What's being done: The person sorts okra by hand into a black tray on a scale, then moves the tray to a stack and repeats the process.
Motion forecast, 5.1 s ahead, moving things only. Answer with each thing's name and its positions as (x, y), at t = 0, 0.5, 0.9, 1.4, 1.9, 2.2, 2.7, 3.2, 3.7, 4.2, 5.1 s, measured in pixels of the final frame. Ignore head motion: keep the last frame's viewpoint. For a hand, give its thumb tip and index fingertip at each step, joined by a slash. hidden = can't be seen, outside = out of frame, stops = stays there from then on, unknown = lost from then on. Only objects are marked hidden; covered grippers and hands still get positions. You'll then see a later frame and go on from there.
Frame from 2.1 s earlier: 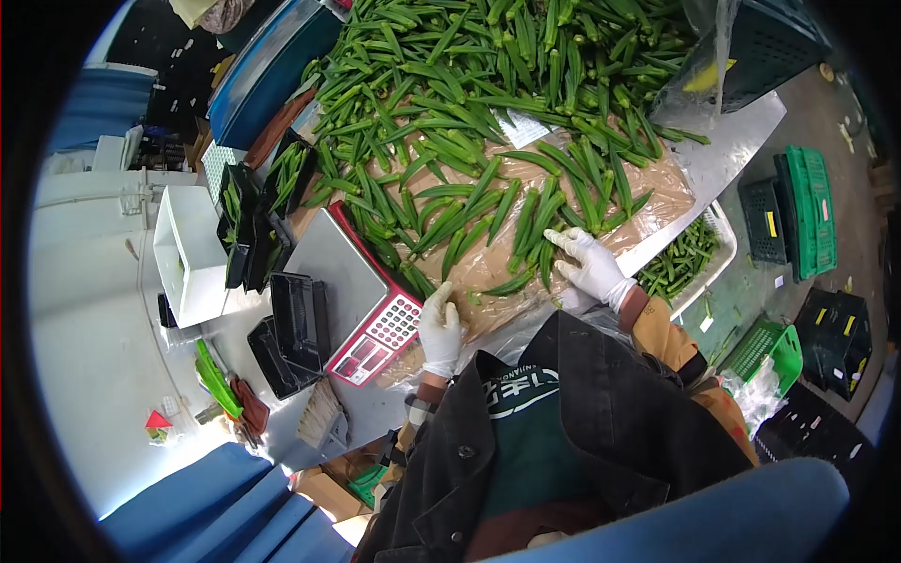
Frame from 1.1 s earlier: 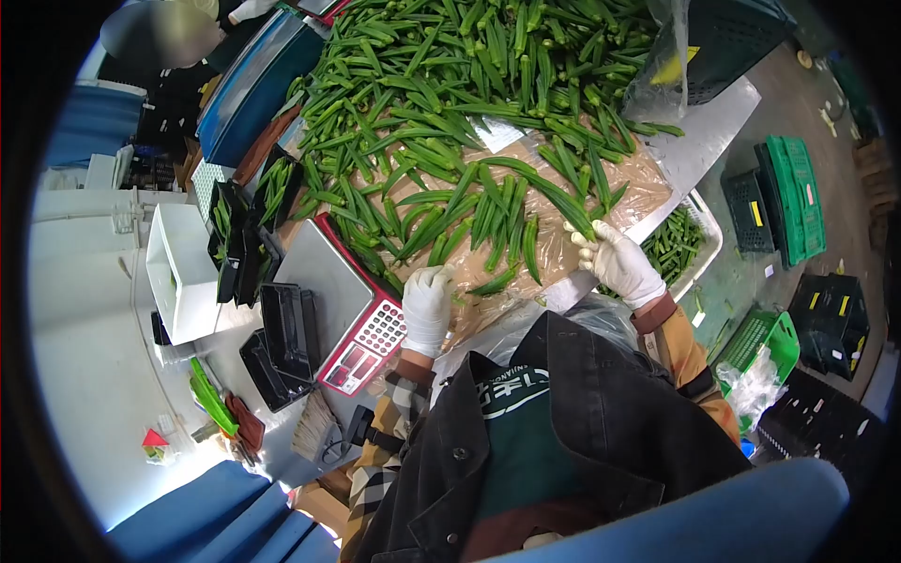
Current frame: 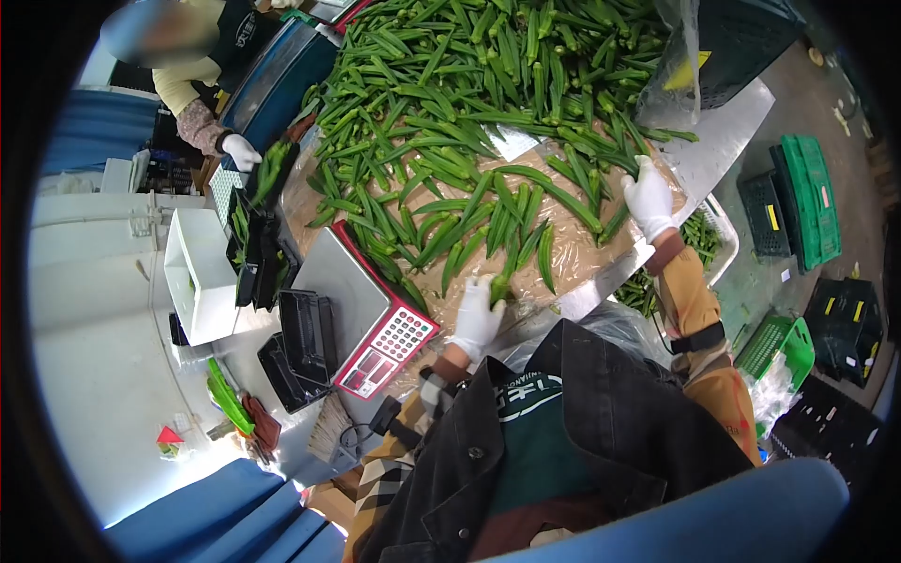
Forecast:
black plastic tray: (307, 335) (307, 335) (307, 335) (307, 335) (307, 335) (307, 335) (307, 335) (307, 335) (307, 335) (307, 335) (283, 295)
bunch of green okra: (498, 287) (448, 258) (433, 270) (461, 262) (507, 268) (478, 227) (518, 220) (509, 244) (314, 324) (297, 339) (277, 297)
green okra pod: (632, 169) (515, 193) (706, 233) hidden hidden hidden hidden hidden hidden hidden hidden
left hand: (501, 302)/(493, 276) (457, 269)/(438, 245) (445, 282)/(431, 265) (475, 269)/(461, 250) (511, 279)/(501, 259) (491, 237)/(474, 222) (514, 243)/(497, 210) (520, 267)/(510, 234) (304, 329)/(304, 304) (261, 373)/(261, 362) (303, 333)/(305, 323)
right hand: (625, 175)/(634, 162) (512, 210)/(523, 203) (699, 244)/(697, 232) (582, 207)/(581, 195) (641, 220)/(639, 207) (629, 217)/(638, 208) (608, 222)/(625, 205) (515, 251)/(521, 224) (308, 332)/(302, 317) (410, 311)/(405, 313) (469, 297)/(462, 301)

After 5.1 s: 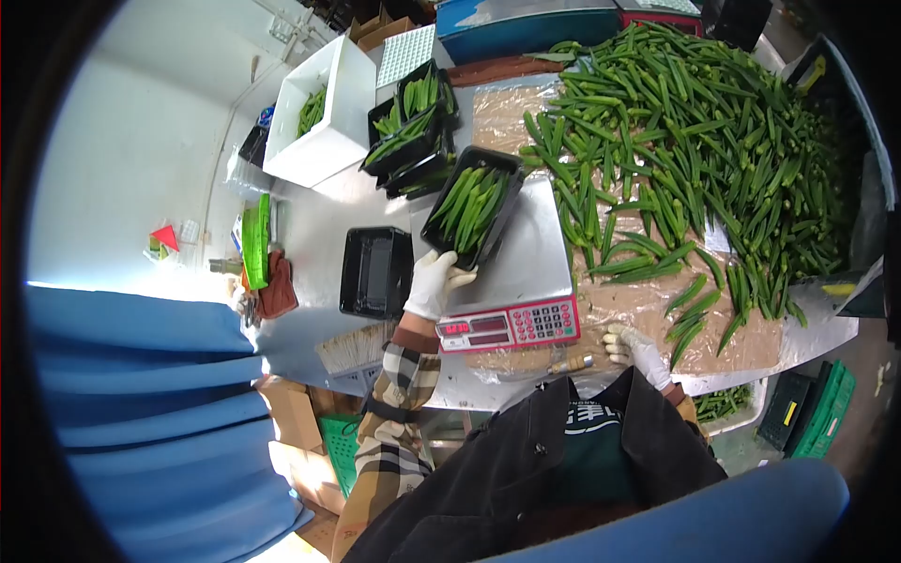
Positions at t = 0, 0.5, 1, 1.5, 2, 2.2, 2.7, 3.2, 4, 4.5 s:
black plastic tray: (472, 207) (494, 97) outside outside outside outside outside outside hidden hidden
black plastic tray: (376, 270) (376, 270) (387, 269) (376, 270) (454, 246) (480, 248) stops
bunch of green okra: (472, 205) (493, 96) outside outside outside outside outside outside hidden hidden
bunch of green okra: hidden hidden hidden hidden hidden hidden (663, 267) (674, 247) (675, 183) (697, 219)
left hand: (453, 255)/(458, 246) (482, 121)/(477, 117) (379, 245)/(366, 233) (385, 285)/(386, 287) (451, 288)/(450, 284) (509, 298)/(509, 280) (634, 283)/(634, 255) (629, 260)/(634, 237) (643, 208)/(638, 189) (677, 238)/(677, 233)
right hand: (622, 331)/(610, 329) (636, 321)/(626, 317) (667, 332)/(662, 328) (677, 344)/(698, 332) (683, 337)/(703, 327) (694, 341)/(708, 331) (705, 334)/(715, 314) (714, 303)/(713, 293) (702, 296)/(702, 282) (715, 268)/(722, 253)

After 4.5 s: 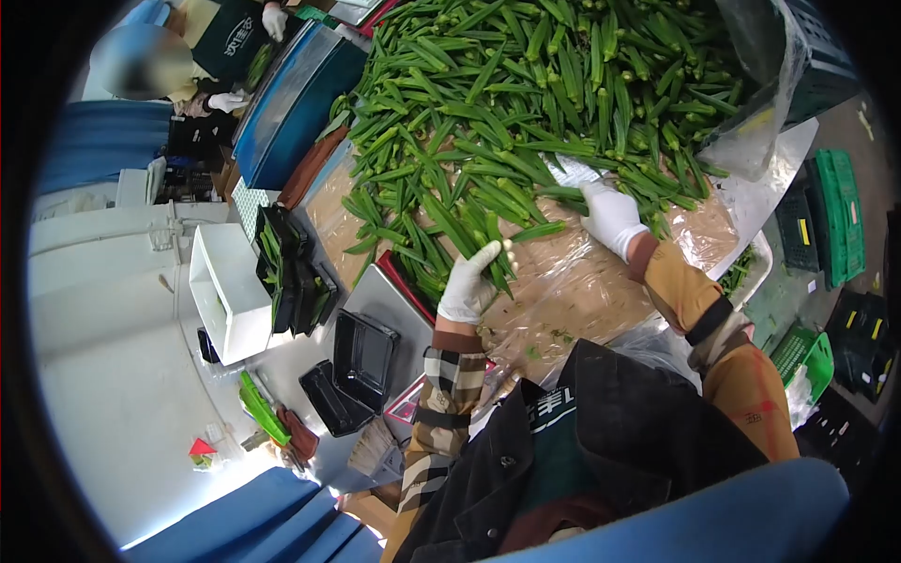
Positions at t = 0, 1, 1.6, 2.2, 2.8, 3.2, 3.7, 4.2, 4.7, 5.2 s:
black plastic tray: (365, 359) (365, 359) (365, 359) (365, 359) (360, 288) (318, 208) stops
black plastic tray: (332, 400) (332, 400) (332, 400) (332, 400) (332, 400) (332, 400) (337, 394) (337, 392) (370, 351) (365, 351)
bunch of green okra: (472, 239) (315, 395) (318, 421) (318, 421) (341, 305) (314, 210) stops
green okra pod: hidden hidden hidden hidden hidden hidden hidden hidden (658, 194) (671, 233)
left hand: (496, 244)/(499, 233) (327, 390)/(323, 356) (316, 438)/(316, 425) (336, 401)/(325, 389) (342, 325)/(350, 324) (318, 236)/(327, 235) (301, 382)/(289, 377) (332, 408)/(339, 401) (379, 394)/(369, 382) (435, 299)/(424, 278)
right hand: (585, 213)/(584, 192) (332, 369)/(340, 340) (586, 304)/(578, 297) (555, 318)/(546, 312) (555, 296)/(547, 293) (569, 275)/(562, 273) (551, 288)/(540, 287) (566, 309)/(557, 306) (666, 207)/(667, 193) (669, 244)/(673, 235)

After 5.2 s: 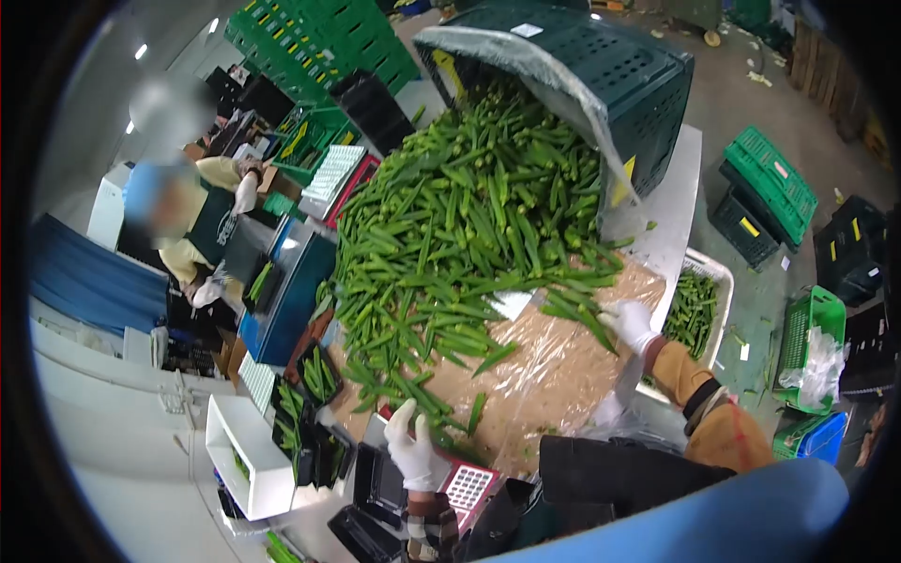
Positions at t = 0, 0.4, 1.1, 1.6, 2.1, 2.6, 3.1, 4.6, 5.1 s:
bunch of green okra: hidden hidden hidden (519, 418) (528, 419) (539, 420) (472, 403) (501, 414) (373, 479)
green okra pod: (598, 310) (658, 303) hidden hidden hidden hidden hidden hidden hidden
left hand: (424, 420)/(411, 405) (429, 321)/(421, 308) (520, 396)/(501, 368) (494, 437)/(483, 417) (513, 407)/(507, 392) (526, 428)/(526, 408) (484, 413)/(464, 408) (462, 420)/(482, 403) (345, 481)/(348, 463)
right hand: (599, 319)/(602, 311) (671, 308)/(676, 297) (542, 386)/(521, 351) (556, 415)/(538, 410) (566, 378)/(560, 360) (588, 379)/(575, 369) (538, 361)/(530, 343) (502, 403)/(487, 408) (359, 483)/(359, 475)

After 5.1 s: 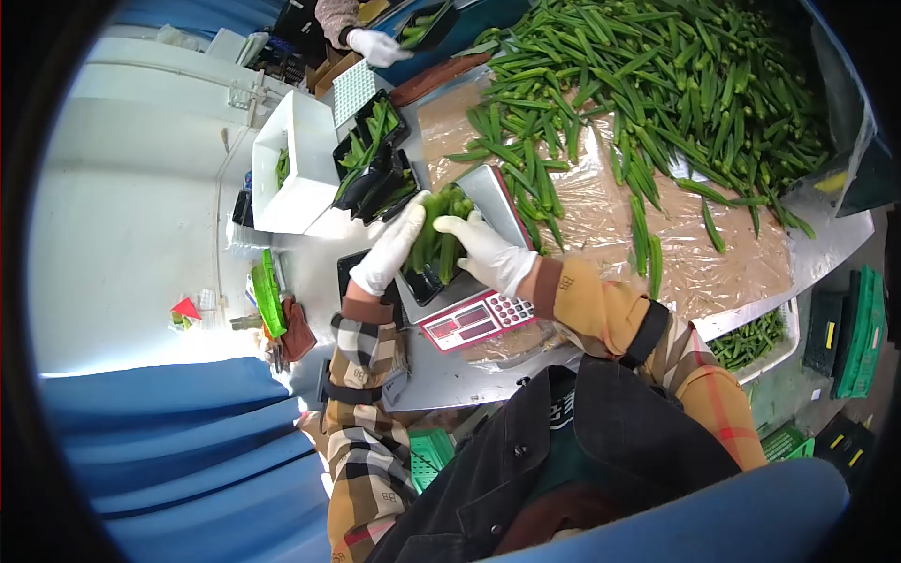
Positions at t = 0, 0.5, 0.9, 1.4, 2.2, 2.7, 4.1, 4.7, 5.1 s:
black plastic tray: (439, 256) (439, 256) (439, 256) (445, 236) (427, 115) stops
black plastic tray: (363, 286) (363, 286) (363, 286) (363, 286) (363, 286) (371, 293) (453, 209) stops
bunch of green okra: (439, 232) (442, 247) (442, 247) (446, 238) (427, 115) stops
left hand: (420, 211)/(431, 196) (347, 301)/(361, 293) (370, 295)/(380, 287) (424, 280)/(426, 274) (416, 146)/(416, 142) (384, 303)/(379, 303) (642, 96)/(633, 77) (695, 144)/(675, 103) (635, 237)/(614, 204)
right hand: (440, 221)/(441, 214) (673, 290)/(661, 284) (666, 280)/(660, 278) (665, 292)/(668, 281) (652, 279)/(663, 256) (628, 254)/(640, 233) (722, 111)/(731, 105) (695, 143)/(697, 131) (660, 232)/(658, 223)

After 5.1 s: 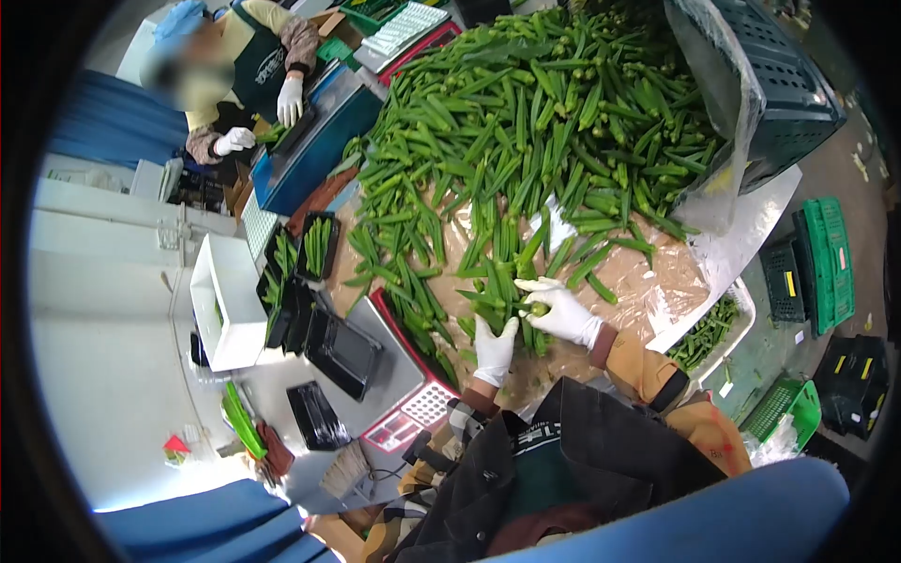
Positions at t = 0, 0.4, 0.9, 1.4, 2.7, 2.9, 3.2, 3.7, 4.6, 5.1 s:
black plastic tray: (342, 353) (342, 353) (342, 353) (338, 398) (362, 410) stops
bunch of green okra: hidden (582, 274) (628, 264) (576, 330) (550, 368) (556, 343) (579, 340) (586, 341) (593, 351) (623, 342)
bunch of green okra: hidden hidden hidden (476, 351) (467, 358) (480, 335) (487, 325) (501, 320) (619, 273) (520, 250)
left hand: (511, 323)/(484, 298) (506, 349)/(462, 319) (525, 389)/(511, 353) (385, 429)/(374, 413) (484, 383)/(473, 371) (485, 349)/(469, 342) (494, 344)/(477, 341) (503, 341)/(486, 324) (654, 286)/(655, 281) (533, 272)/(525, 258)
right hand: (528, 317)/(526, 307) (571, 279)/(574, 260) (611, 262)/(610, 257) (573, 341)/(580, 317) (567, 365)/(558, 349) (565, 358)/(566, 332) (577, 357)/(584, 328) (584, 359)/(592, 330) (595, 373)/(603, 349) (615, 357)/(619, 340)

